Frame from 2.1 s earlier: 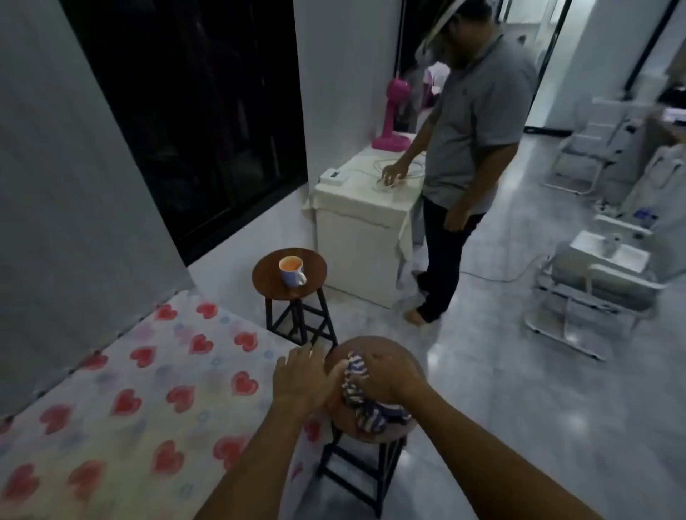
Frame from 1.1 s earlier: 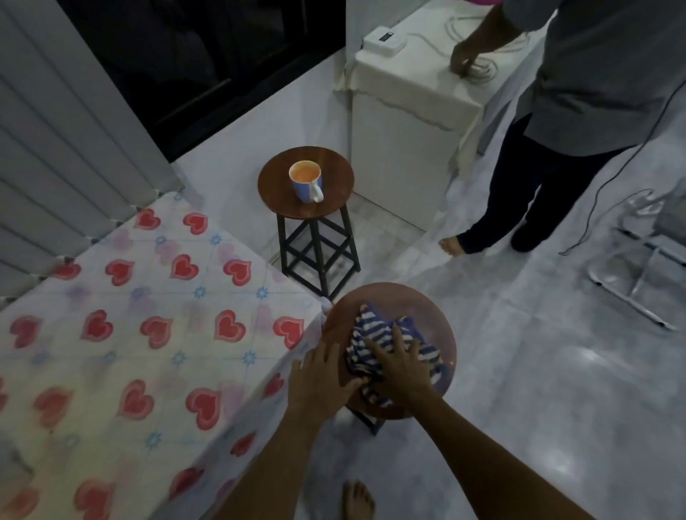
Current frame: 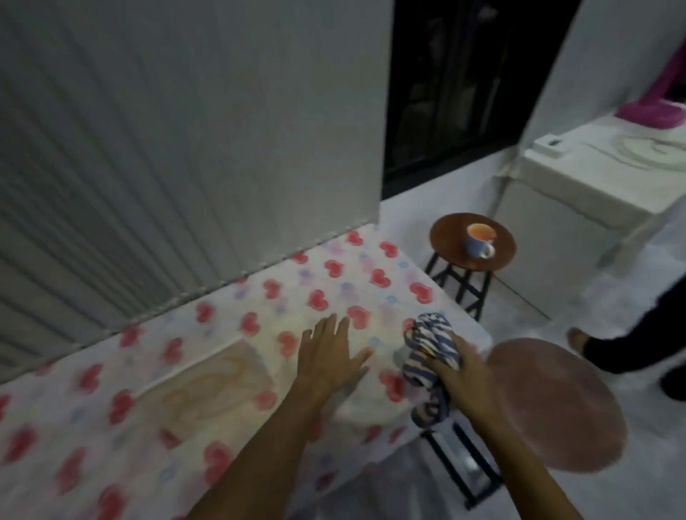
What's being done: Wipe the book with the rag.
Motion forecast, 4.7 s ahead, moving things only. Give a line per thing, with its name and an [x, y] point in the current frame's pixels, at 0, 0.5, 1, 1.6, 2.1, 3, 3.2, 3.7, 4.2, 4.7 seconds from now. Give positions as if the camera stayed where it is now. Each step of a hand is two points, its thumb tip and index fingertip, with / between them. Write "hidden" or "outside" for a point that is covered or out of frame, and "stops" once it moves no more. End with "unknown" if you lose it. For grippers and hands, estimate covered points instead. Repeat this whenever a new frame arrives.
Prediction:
blue and white striped rag: [431, 359] [247, 392] [241, 389] [239, 387] [218, 393] [230, 415] [231, 395] [238, 417] [237, 422] [236, 415]
cream spiral-bound book: [206, 391] [245, 385] [247, 372] [265, 397] [264, 408] [277, 407] [279, 414] [281, 407] [278, 408] [273, 412]
left hand: [368, 346]/[343, 316] [166, 372]/[177, 372] [159, 356]/[161, 372] [170, 420]/[180, 421] [199, 456]/[171, 416] [200, 464]/[181, 391] stops
right hand: [428, 358]/[432, 338] [241, 380]/[248, 357] [243, 378]/[238, 355] [241, 380]/[232, 355] [215, 401]/[210, 374] [206, 439]/[208, 408] [210, 412]/[207, 381] [225, 442]/[216, 412] [228, 438]/[216, 414] [226, 433]/[218, 407]

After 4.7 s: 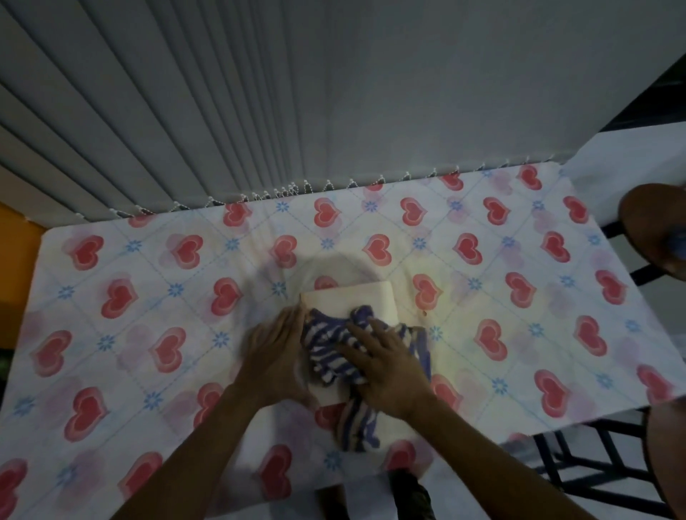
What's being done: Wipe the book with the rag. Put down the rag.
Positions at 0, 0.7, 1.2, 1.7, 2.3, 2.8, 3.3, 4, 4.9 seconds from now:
blue and white striped rag: [359, 359] [372, 344] [380, 348] [381, 352] [381, 337] [365, 368] [351, 358] [387, 422] outside
left hand: [324, 405]/[297, 307] [322, 407]/[297, 306] [324, 408]/[301, 308] [323, 410]/[305, 310] [323, 408]/[304, 310] [324, 405]/[304, 312] [321, 407]/[304, 310] [307, 412]/[303, 306] [657, 443]/[617, 399]
right hand: [352, 382]/[342, 345] [344, 366]/[341, 326] [360, 360]/[355, 321] [364, 358]/[363, 320] [355, 342]/[358, 301] [345, 386]/[342, 343] [328, 393]/[328, 348] [387, 458]/[366, 418] outside

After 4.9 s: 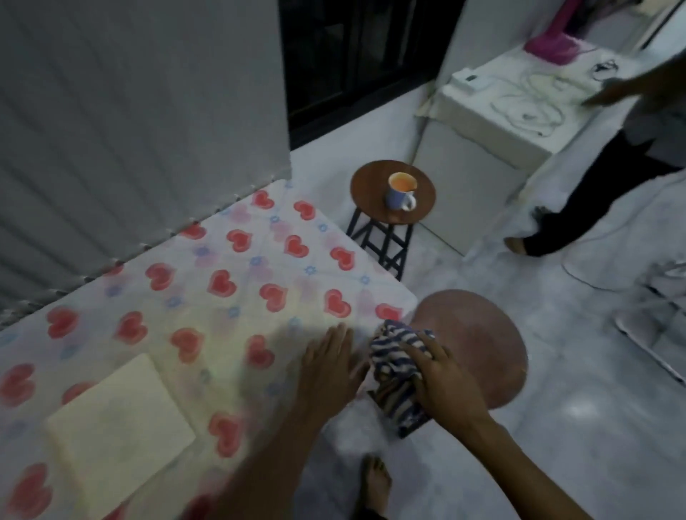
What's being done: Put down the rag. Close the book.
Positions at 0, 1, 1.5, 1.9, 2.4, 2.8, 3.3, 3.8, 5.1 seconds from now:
blue and white striped rag: [399, 367] [457, 339] [472, 344] [472, 344] hidden hidden hidden hidden hidden
cream spiral-bound book: [120, 434] [120, 434] [120, 434] [120, 434] [139, 425] [150, 424] [147, 427] [124, 406] [49, 316]
left hand: [366, 368]/[349, 347] [409, 340]/[387, 306] [388, 333]/[359, 322] [178, 403]/[157, 420] [88, 476]/[78, 510] [89, 488]/outside [99, 478]/[123, 494] [62, 453]/[42, 500] outside
right hand: [415, 373]/[403, 337] [444, 360]/[454, 330] [402, 327]/[410, 300] [193, 371]/[191, 342] [93, 406]/[98, 385] [76, 399]/[82, 379] [72, 398]/[80, 387] [59, 355]/[99, 353] [37, 258]/[61, 274]

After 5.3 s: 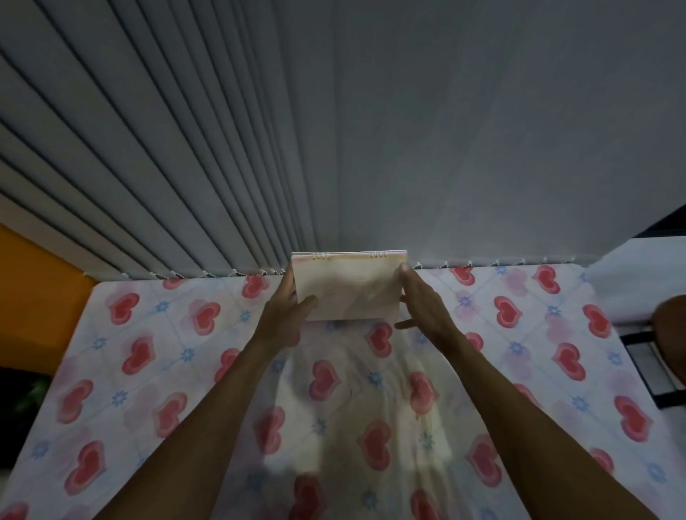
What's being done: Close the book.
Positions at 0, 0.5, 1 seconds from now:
right hand: [400, 264]/[390, 263] [393, 271]/[388, 260] [390, 276]/[386, 269]

